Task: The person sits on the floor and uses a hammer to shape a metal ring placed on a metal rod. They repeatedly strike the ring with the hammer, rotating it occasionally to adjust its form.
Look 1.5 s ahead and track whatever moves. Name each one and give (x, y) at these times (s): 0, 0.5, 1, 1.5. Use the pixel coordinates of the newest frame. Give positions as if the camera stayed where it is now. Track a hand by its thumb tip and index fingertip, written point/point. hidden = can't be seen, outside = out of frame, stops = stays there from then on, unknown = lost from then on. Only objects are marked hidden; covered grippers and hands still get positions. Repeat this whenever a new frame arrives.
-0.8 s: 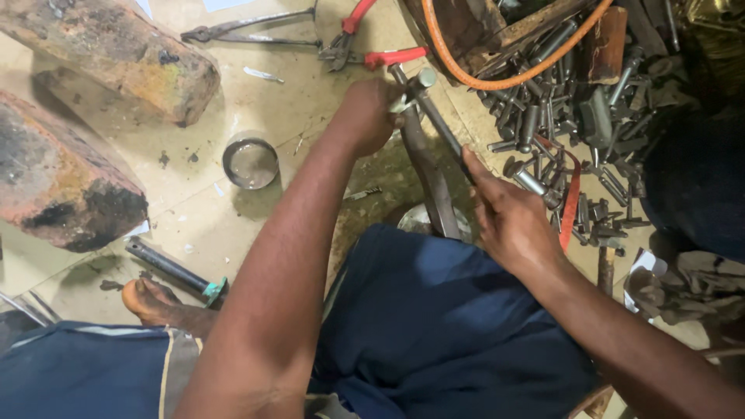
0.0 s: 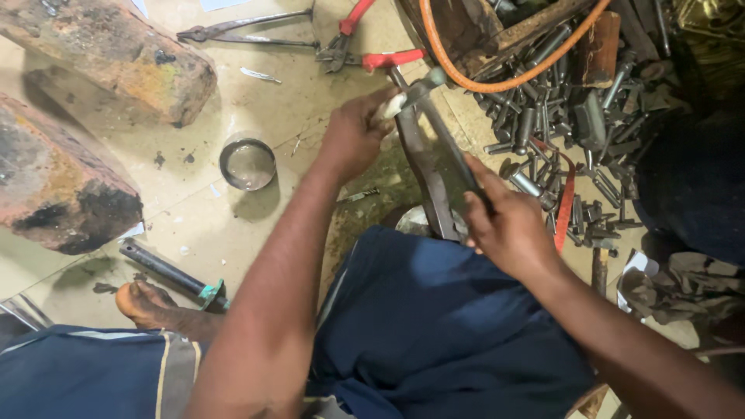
small metal hammer: (446, 130) (455, 127) (464, 121) (464, 120)
silver metal ring: (395, 107) (403, 114) stops
left hand: (394, 123)/(394, 85) (397, 135)/(400, 92) (400, 133)/(406, 90) (404, 130)/(406, 99)
right hand: (471, 199)/(469, 154) (472, 177)/(474, 137) (470, 167)/(474, 128) (469, 168)/(470, 133)

